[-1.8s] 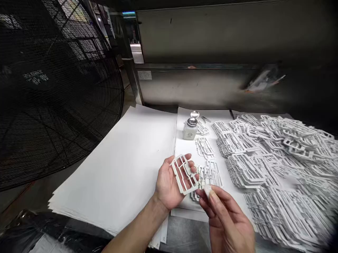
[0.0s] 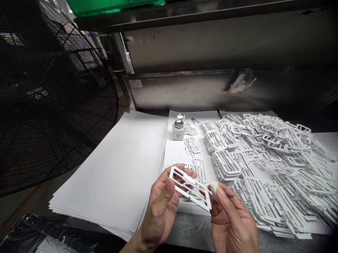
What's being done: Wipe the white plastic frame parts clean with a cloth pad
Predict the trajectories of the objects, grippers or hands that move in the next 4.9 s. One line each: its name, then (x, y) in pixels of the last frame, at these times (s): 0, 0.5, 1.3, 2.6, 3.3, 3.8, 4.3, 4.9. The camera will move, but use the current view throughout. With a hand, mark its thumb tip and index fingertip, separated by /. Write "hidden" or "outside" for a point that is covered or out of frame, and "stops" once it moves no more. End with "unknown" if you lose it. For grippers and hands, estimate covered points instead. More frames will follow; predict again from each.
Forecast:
white plastic frame: (191, 188) (194, 196) (186, 191) (175, 184) (175, 187) (174, 192) (173, 201) (178, 200)
small white cloth pad: (214, 188) (215, 187) (212, 196) (193, 212) (202, 206) (199, 208) (173, 184) (189, 183)
left hand: (170, 175)/(184, 167) (181, 203)/(191, 175) (171, 183)/(183, 169) (162, 167)/(176, 163) (161, 168)/(178, 165) (158, 168)/(183, 170) (166, 173)/(189, 175) (168, 174)/(191, 179)
right hand: (219, 190)/(218, 184) (219, 191)/(218, 184) (209, 197)/(210, 193) (190, 212)/(189, 208) (200, 206)/(201, 199) (199, 207)/(200, 202) (176, 188)/(173, 180) (189, 186)/(188, 178)

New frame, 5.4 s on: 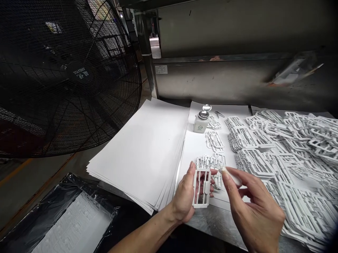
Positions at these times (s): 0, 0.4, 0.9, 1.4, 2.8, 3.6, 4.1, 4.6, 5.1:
white plastic frame: (202, 188) (202, 188) (198, 177) (196, 174) (198, 176) (222, 186) (221, 186) (221, 186) (223, 188)
small white cloth pad: (230, 175) (219, 179) (218, 198) (221, 205) (231, 191) (242, 207) (242, 208) hidden hidden
left hand: (193, 162)/(215, 171) (197, 163)/(214, 168) (189, 155)/(209, 160) (185, 152)/(205, 157) (192, 155)/(206, 162) (233, 172)/(233, 168) (240, 180)/(231, 170) (241, 178)/(229, 172) (242, 179)/(228, 170)
right hand: (227, 176)/(229, 170) (220, 181)/(216, 172) (215, 199)/(212, 191) (220, 210)/(221, 200) (234, 191)/(234, 190) (244, 205)/(233, 205) (245, 205)/(235, 210) (242, 206)/(231, 212) (238, 204)/(230, 214)

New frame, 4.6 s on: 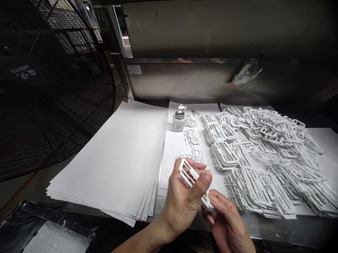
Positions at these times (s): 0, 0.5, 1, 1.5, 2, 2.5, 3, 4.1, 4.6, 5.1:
white plastic frame: (194, 182) (196, 184) (197, 189) (187, 183) (186, 181) (185, 181) (179, 180) (168, 178) (177, 181) (173, 177)
small white cloth pad: hidden hidden hidden (214, 198) (208, 200) (206, 200) (193, 200) (204, 195) (195, 200) (205, 196)
left hand: (208, 172)/(200, 168) (209, 174)/(199, 167) (221, 209)/(202, 170) (186, 172)/(185, 165) (183, 171)/(182, 165) (183, 171)/(183, 165) (182, 169)/(183, 164) (171, 166)/(172, 162) (178, 163)/(184, 167) (175, 157)/(181, 165)
right hand: (212, 197)/(205, 204) (210, 196)/(204, 206) (219, 200)/(209, 203) (207, 196)/(200, 194) (201, 199)/(198, 196) (200, 198)/(197, 197) (187, 201)/(185, 195) (202, 195)/(202, 191) (197, 197)/(195, 197) (205, 188)/(205, 189)

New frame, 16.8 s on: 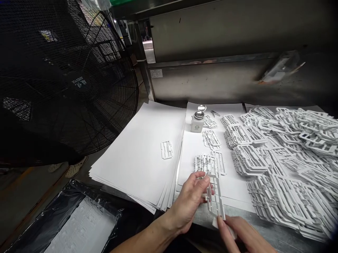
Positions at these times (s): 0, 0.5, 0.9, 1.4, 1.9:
white plastic frame: (214, 198) (210, 200) (207, 201) (210, 205) (211, 206)
small white cloth pad: hidden hidden hidden (242, 195) (247, 204)
left hand: (209, 177)/(209, 174) (214, 184)/(223, 190) (200, 177)/(221, 191) (205, 180)/(222, 196) (206, 181)/(223, 197)

